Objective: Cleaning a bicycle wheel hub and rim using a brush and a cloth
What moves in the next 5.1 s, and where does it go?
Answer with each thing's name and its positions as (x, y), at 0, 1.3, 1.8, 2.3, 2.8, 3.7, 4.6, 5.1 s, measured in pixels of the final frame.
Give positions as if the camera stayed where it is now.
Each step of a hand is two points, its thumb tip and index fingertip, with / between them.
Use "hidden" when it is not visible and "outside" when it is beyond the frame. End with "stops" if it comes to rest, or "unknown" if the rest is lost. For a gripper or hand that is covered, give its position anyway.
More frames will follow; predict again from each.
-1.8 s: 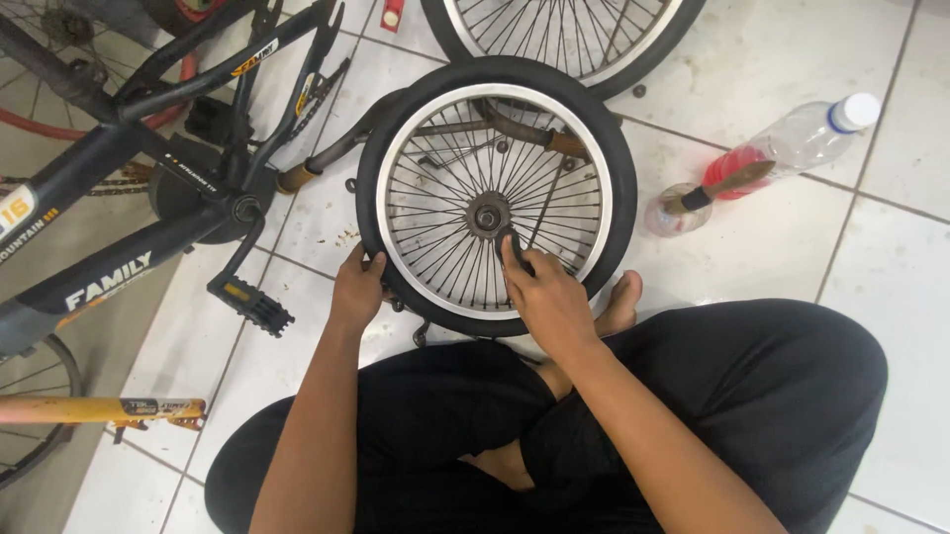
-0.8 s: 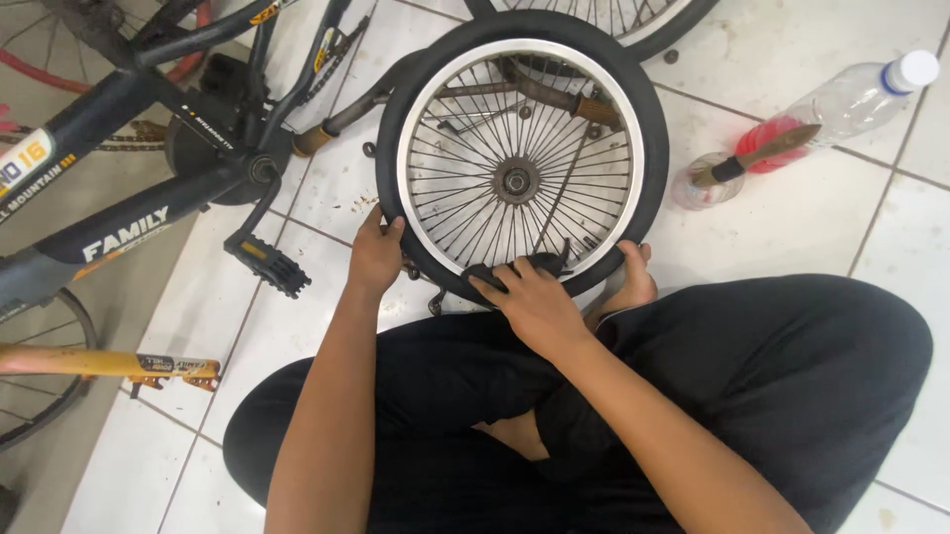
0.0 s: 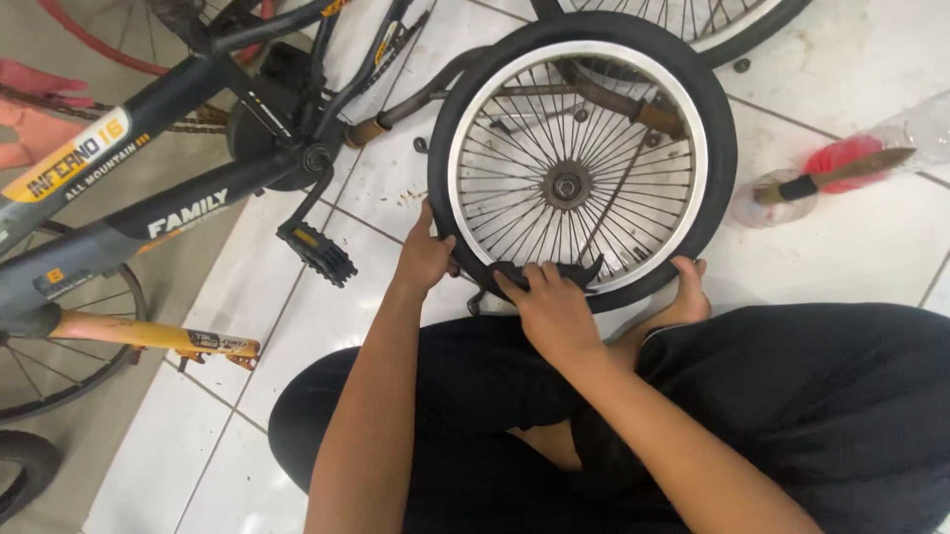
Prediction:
dark cleaning cloth: (543, 273) (557, 284) (559, 286) (551, 294) (558, 283) (568, 275) (590, 260) (577, 262)
left hand: (448, 235)/(425, 206) (474, 242)/(435, 206) (474, 253)/(430, 202) stops
right hand: (527, 301)/(503, 283) (553, 308)/(528, 296) (554, 307)/(528, 296) (548, 314)/(521, 300) (554, 304)/(526, 295) (562, 295)/(534, 288) (581, 286)/(545, 257) (574, 294)/(544, 269)

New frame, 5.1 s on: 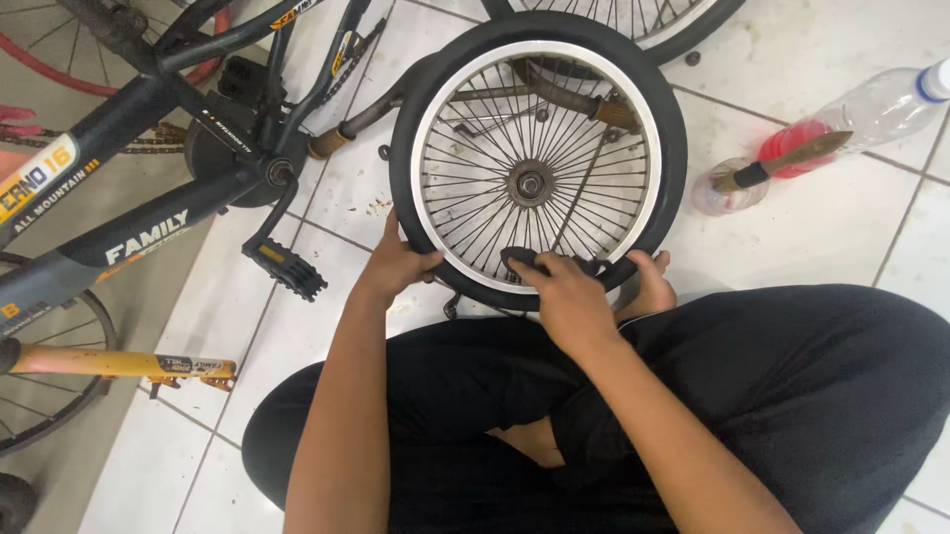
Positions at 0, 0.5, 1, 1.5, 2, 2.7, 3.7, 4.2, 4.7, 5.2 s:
dark cleaning cloth: (546, 263) (531, 281) (585, 289) (579, 297) (562, 236) (548, 261) (540, 240) (539, 263) (530, 254) (528, 266)
left hand: (449, 255)/(398, 207) (436, 247)/(393, 201) (427, 238)/(389, 200) (423, 237)/(387, 197) (428, 223)/(390, 194) (456, 267)/(396, 201) (437, 247)/(391, 203) (441, 246)/(396, 200) (441, 250)/(395, 198) (453, 268)/(396, 193)
right hand: (546, 294)/(514, 272) (524, 315)/(494, 299) (554, 317)/(534, 303) (558, 318)/(540, 305) (546, 266)/(518, 234) (535, 293)/(504, 270) (548, 263)/(521, 243) (524, 285)/(506, 271) (521, 281)/(504, 255) (509, 297)/(491, 274)

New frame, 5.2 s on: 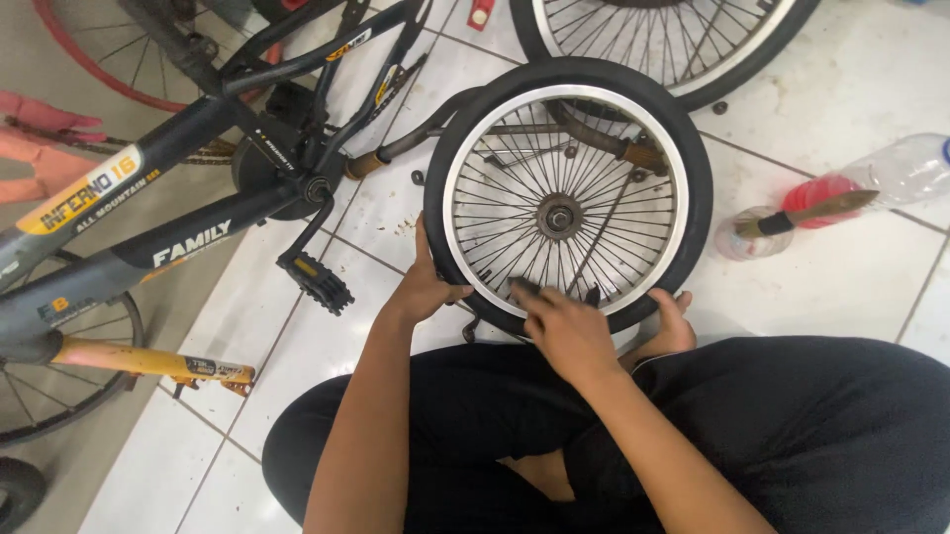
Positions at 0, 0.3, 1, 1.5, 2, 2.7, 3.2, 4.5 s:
dark cleaning cloth: (549, 292) (568, 250) (540, 303) (554, 302) (574, 278) (555, 301) (563, 276) (551, 272)
left hand: (475, 289)/(425, 214) (475, 283)/(424, 212) (472, 283)/(423, 209) (466, 283)/(422, 213) (459, 272)/(417, 202) (480, 276)/(429, 224) (466, 263)/(421, 216) (488, 265)/(432, 203)
right hand: (528, 321)/(512, 297) (569, 279)/(549, 251) (522, 329)/(498, 310) (561, 336)/(524, 321) (581, 308)/(549, 273) (548, 333)/(513, 317) (573, 312)/(541, 274) (557, 306)/(528, 268)

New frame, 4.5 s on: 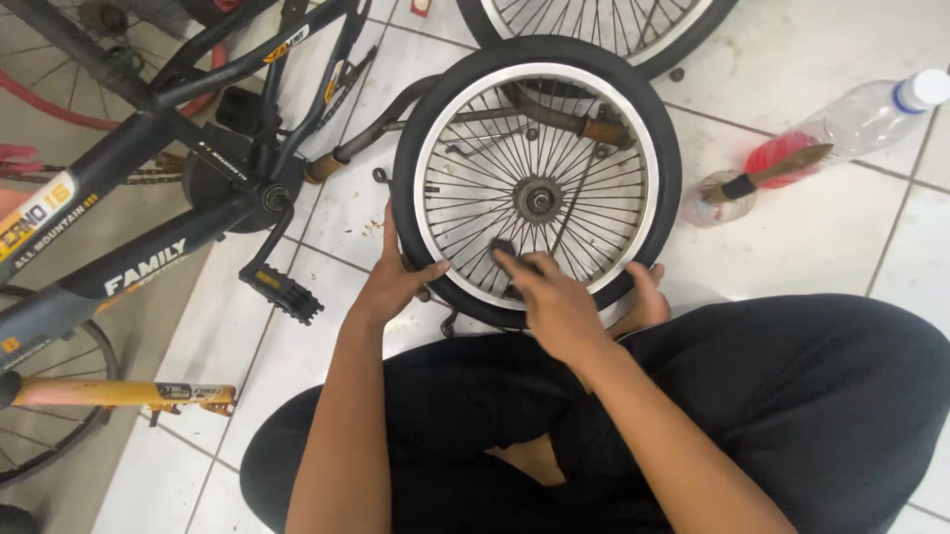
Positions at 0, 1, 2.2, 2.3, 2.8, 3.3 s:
dark cleaning cloth: (518, 260) (528, 289) (536, 271) (533, 244) (531, 276) (528, 284)
left hand: (453, 259)/(392, 200) (444, 261)/(391, 205) (444, 279)/(393, 221) (443, 276)/(394, 223) (447, 292)/(410, 249) (446, 290)/(417, 254)
right hand: (527, 293)/(495, 258) (524, 315)/(492, 300) (532, 299)/(497, 287) (542, 272)/(504, 247) (537, 318)/(495, 288) (497, 316)/(484, 291)

